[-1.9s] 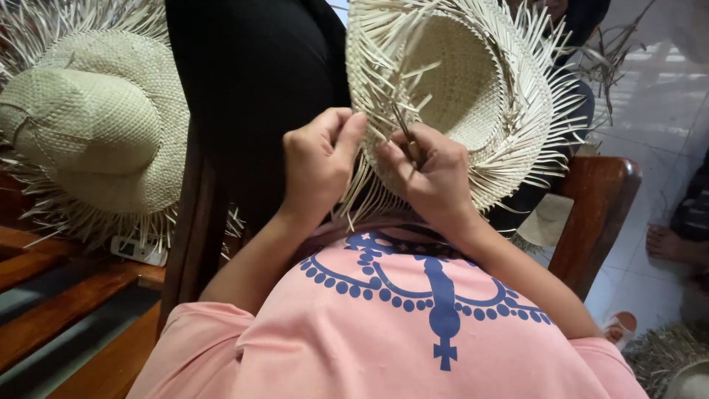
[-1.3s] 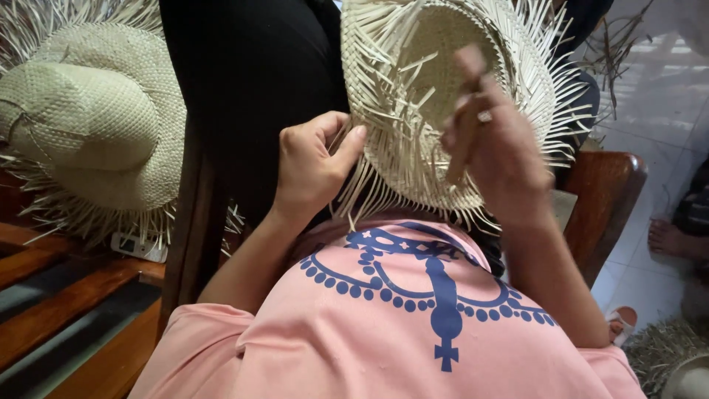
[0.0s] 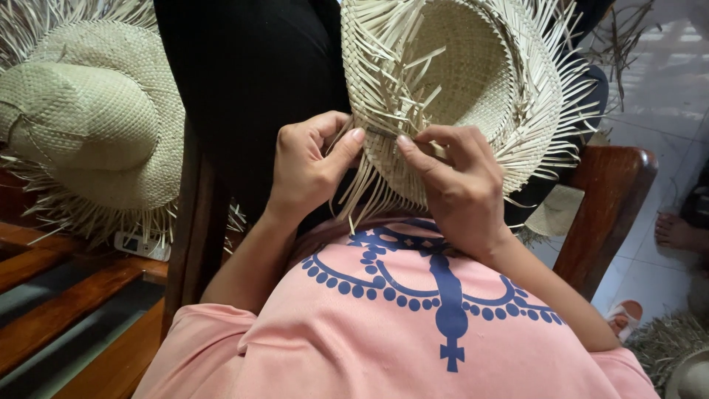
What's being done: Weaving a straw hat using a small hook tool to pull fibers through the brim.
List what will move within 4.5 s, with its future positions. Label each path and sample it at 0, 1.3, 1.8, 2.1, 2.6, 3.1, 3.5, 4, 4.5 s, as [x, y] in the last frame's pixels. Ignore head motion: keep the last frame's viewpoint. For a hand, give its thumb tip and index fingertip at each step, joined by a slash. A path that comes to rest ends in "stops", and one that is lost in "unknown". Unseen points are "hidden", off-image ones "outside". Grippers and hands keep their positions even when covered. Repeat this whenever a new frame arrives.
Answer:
small wooden-handled hook tool: [403, 140] [400, 138] [397, 140] [393, 141] [391, 135] [392, 136] [398, 137] [384, 132] [380, 135]
left hand: [363, 131]/[367, 139] [364, 129]/[371, 140] [359, 128]/[369, 137] [362, 132]/[369, 142] [363, 133]/[370, 143] [355, 125]/[370, 139] [356, 131]/[371, 140] [350, 130]/[366, 143] [364, 145]/[364, 160]
right hand: [415, 148]/[400, 140] [405, 147]/[396, 146] [405, 150]/[395, 147] [402, 149]/[387, 144] [406, 148]/[385, 141] [399, 150]/[391, 136] [413, 147]/[397, 145] [401, 144]/[383, 139] [387, 139]/[379, 135]

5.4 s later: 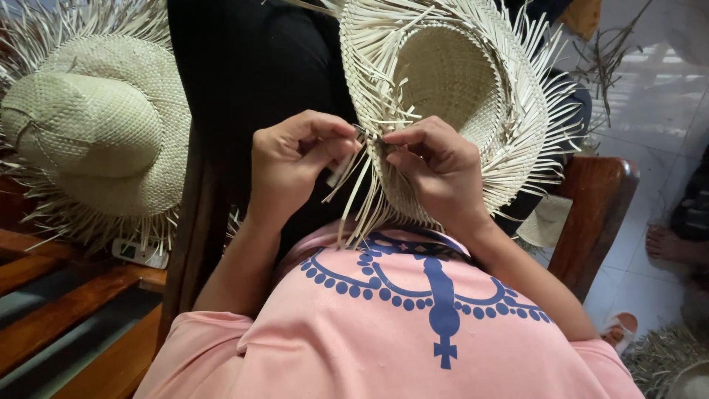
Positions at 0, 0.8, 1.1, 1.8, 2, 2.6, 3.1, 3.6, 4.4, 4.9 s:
small wooden-handled hook tool: [384, 141] [386, 143] [384, 146] [390, 145] [391, 151] [401, 159] [417, 175] [407, 163] [409, 138] [419, 166]
left hand: [352, 138]/[354, 132] [351, 127]/[351, 129] [348, 124]/[358, 128] [337, 118]/[337, 132] [355, 145]/[358, 150] [360, 139]/[370, 138] [359, 138]/[370, 142] [364, 141]/[370, 150] [378, 161]/[381, 165] [366, 158]/[372, 166]
right hand: [386, 153]/[386, 137] [388, 154]/[387, 141] [387, 154]/[384, 144] [404, 160]/[400, 146] [403, 166]/[403, 152] [423, 189]/[398, 155] [426, 191]/[412, 164] [414, 187]/[406, 152] [389, 146]/[399, 154] [437, 177]/[418, 162]

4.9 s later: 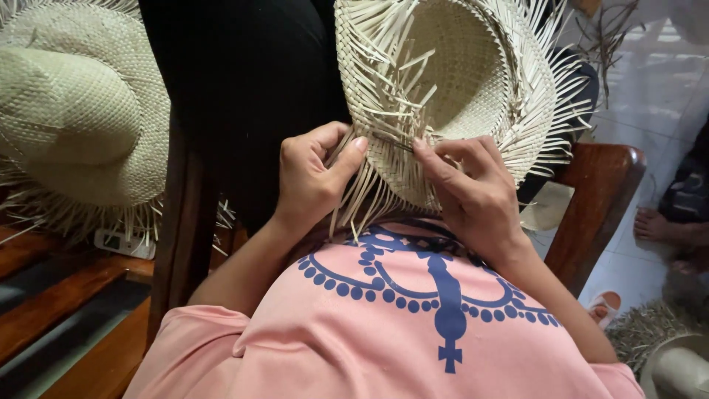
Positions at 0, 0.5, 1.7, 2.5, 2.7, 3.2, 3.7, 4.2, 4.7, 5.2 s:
small wooden-handled hook tool: [419, 151] [418, 151] [408, 144] [399, 142] [401, 142] [406, 145] [399, 142] [401, 142] [396, 141] [390, 140]
left hand: [360, 143]/[367, 152] [361, 140]/[371, 149] [364, 141]/[369, 154] [358, 139]/[367, 148] [360, 137]/[373, 146] [359, 140]/[371, 148] [361, 141]/[370, 147] [351, 132]/[366, 135] [349, 127]/[364, 131] [353, 138]/[364, 145]
right hand: [437, 164]/[417, 147] [440, 160]/[414, 147] [420, 156]/[408, 147] [411, 152]/[399, 139] [417, 150]/[398, 138] [430, 153]/[401, 142] [407, 151]/[400, 140] [405, 150]/[398, 139] [401, 151]/[396, 136] [397, 147]/[391, 134]

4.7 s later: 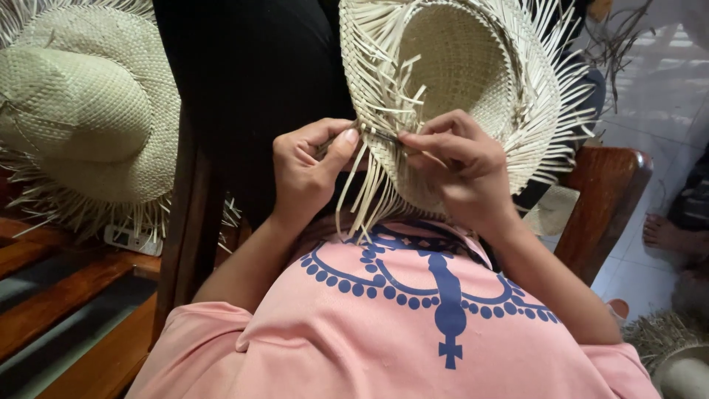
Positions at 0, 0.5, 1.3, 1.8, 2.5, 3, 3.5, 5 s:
unfinished fringed straw hat: [450, 91] [451, 91] [463, 90] [458, 90] [462, 98] [450, 106] [450, 103] [456, 98]
small wooden-handled hook tool: [403, 142] [397, 141] [400, 139] [402, 140] [401, 146] [371, 134] [390, 149] [411, 165]
left hand: [357, 128]/[371, 131] [360, 139]/[371, 145] [375, 131]/[383, 145] [354, 129]/[357, 126] [351, 121]/[371, 124] [322, 125]/[326, 139] [357, 126]/[366, 128] [368, 125]/[370, 128]
right hand: [408, 152]/[403, 138] [403, 148]/[398, 136] [402, 151]/[403, 129] [400, 154]/[400, 132] [407, 157]/[400, 140] [386, 154]/[372, 125] [410, 171]/[390, 143] [416, 193]/[410, 152]

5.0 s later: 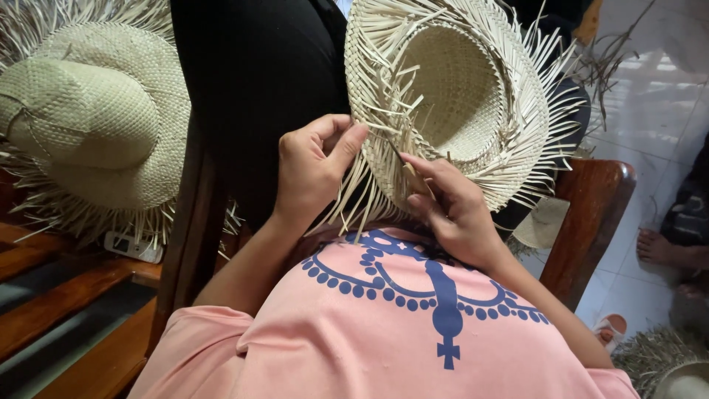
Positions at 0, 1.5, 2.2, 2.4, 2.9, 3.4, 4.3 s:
small wooden-handled hook tool: [407, 167] [401, 128] [411, 162] [411, 163] [410, 163] [406, 158] [404, 155]
left hand: [366, 128]/[369, 131] [361, 148]/[366, 150] [360, 149]/[363, 156] [360, 148]/[363, 155] [360, 148]/[363, 155] [357, 146]/[363, 153] [364, 139]/[368, 149]
right hand: [411, 194]/[406, 155] [386, 137]/[390, 136] [429, 177]/[408, 161] [430, 176]/[408, 162] [431, 174]/[404, 161] [427, 172]/[400, 159] [426, 166]/[398, 153]

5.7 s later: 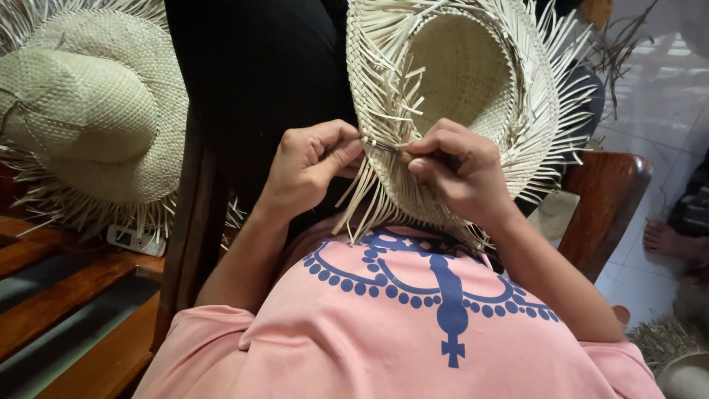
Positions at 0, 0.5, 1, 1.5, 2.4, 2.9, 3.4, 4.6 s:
small wooden-handled hook tool: [405, 154] [407, 145] [401, 149] [400, 146] [403, 149] [402, 150] [404, 150] [389, 137]
left hand: [362, 140]/[368, 152] [346, 135]/[350, 143] [353, 146]/[357, 156] [332, 127]/[352, 139] [358, 133]/[361, 133] [358, 134]/[346, 91] [361, 134]/[345, 89] [336, 110]/[336, 107]
right hand: [407, 159]/[408, 151] [407, 151]/[403, 147] [397, 152]/[402, 146] [396, 156]/[399, 139] [400, 158]/[404, 144] [398, 158]/[403, 144] [401, 159]/[406, 145] [384, 151]/[393, 134]

